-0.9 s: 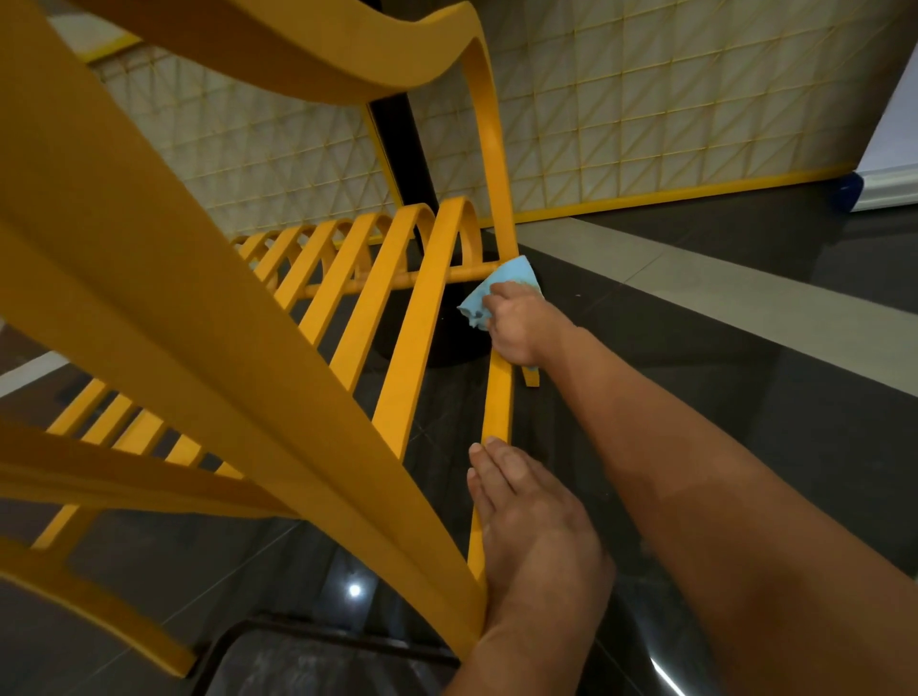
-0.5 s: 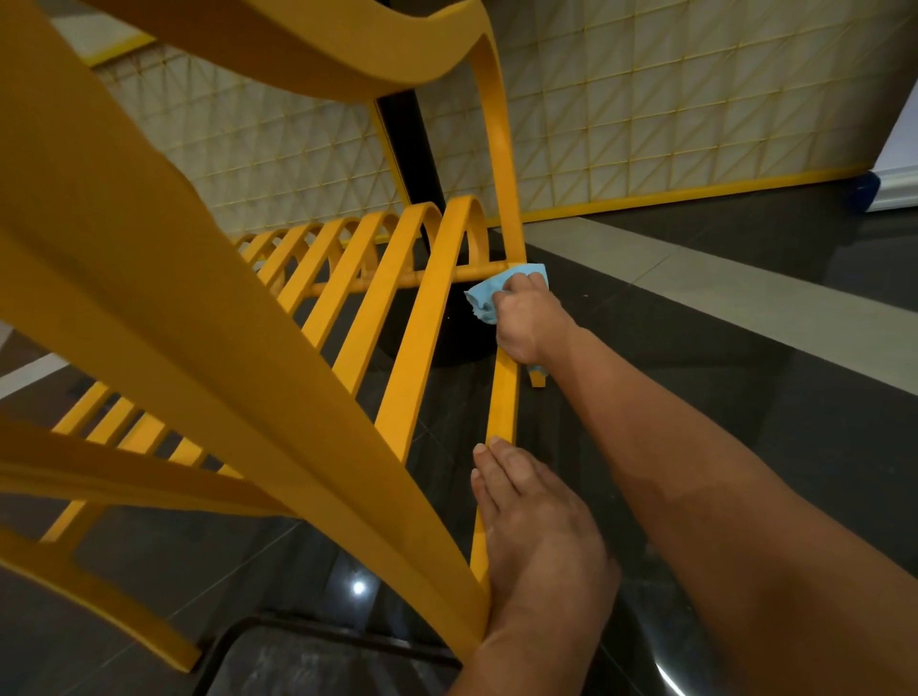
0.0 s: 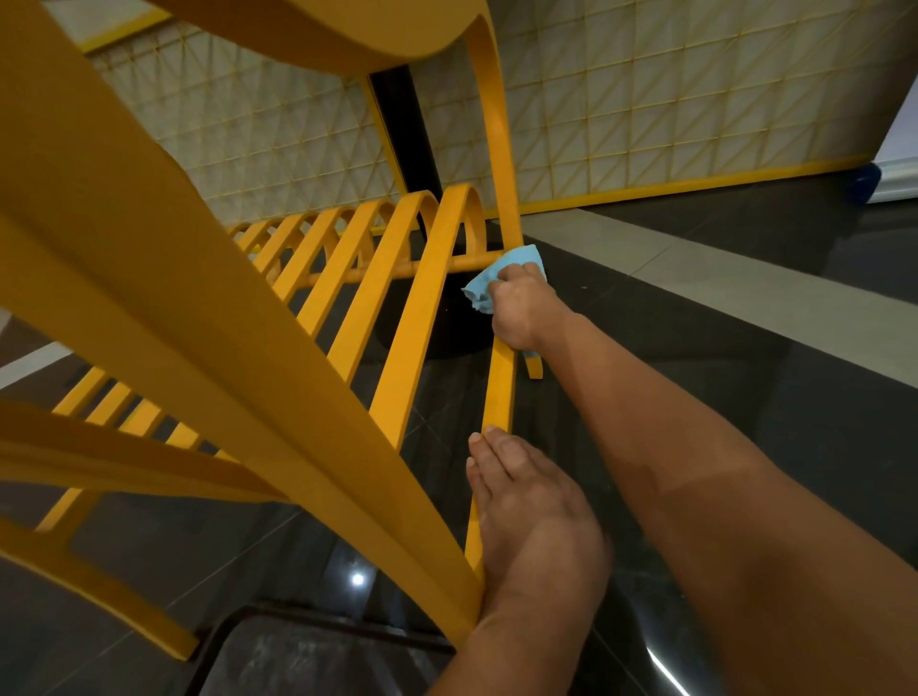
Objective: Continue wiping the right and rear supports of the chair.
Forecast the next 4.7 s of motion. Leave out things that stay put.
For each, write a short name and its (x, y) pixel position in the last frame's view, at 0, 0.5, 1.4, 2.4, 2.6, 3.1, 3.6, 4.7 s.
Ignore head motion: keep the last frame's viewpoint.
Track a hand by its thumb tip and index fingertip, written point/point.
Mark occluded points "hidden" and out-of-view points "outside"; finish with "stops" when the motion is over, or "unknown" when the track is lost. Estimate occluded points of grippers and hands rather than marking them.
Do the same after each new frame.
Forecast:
light blue rag: (498, 274) (498, 279) (498, 276) (496, 260) (488, 276) (491, 288) (498, 300) (496, 341)
left hand: (562, 494)/(494, 424) (551, 491)/(497, 421) (552, 422)/(496, 381) (549, 438)/(491, 380) (553, 437)/(492, 382) (568, 442)/(494, 382) (568, 444)/(496, 383) (583, 452)/(501, 394)
right hand: (494, 305)/(498, 290) (500, 312)/(499, 293) (506, 313)/(499, 282) (501, 295)/(499, 257) (500, 293)/(507, 273) (526, 291)/(505, 273) (528, 310)/(498, 295) (529, 359)/(486, 337)

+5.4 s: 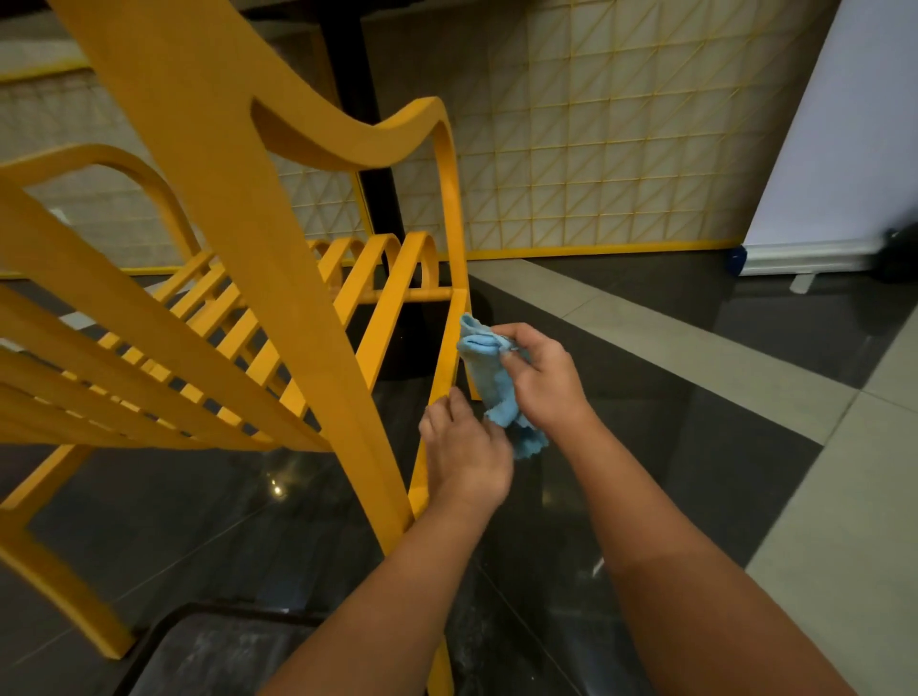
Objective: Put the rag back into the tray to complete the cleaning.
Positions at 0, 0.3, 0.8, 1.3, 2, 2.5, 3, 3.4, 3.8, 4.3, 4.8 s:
light blue rag: (495, 377) (523, 362) (554, 432) (495, 430) (94, 620) outside outside outside (45, 611) (94, 668) outside
left hand: (488, 410)/(451, 377) (521, 375)/(508, 316) (553, 340)/(553, 329) (390, 354)/(441, 307) outside/(5, 423) outside outside outside (13, 582)/(93, 531) (82, 599)/(89, 593) (157, 662)/(135, 665)
right hand: (503, 350)/(484, 333) (530, 342)/(515, 322) (533, 348)/(532, 345) (572, 274)/(573, 303) (267, 386)/(164, 404) (109, 637)/(131, 508) (16, 608)/(17, 541) outside (47, 574)/outside (123, 642)/(135, 581) (209, 693)/(202, 681)

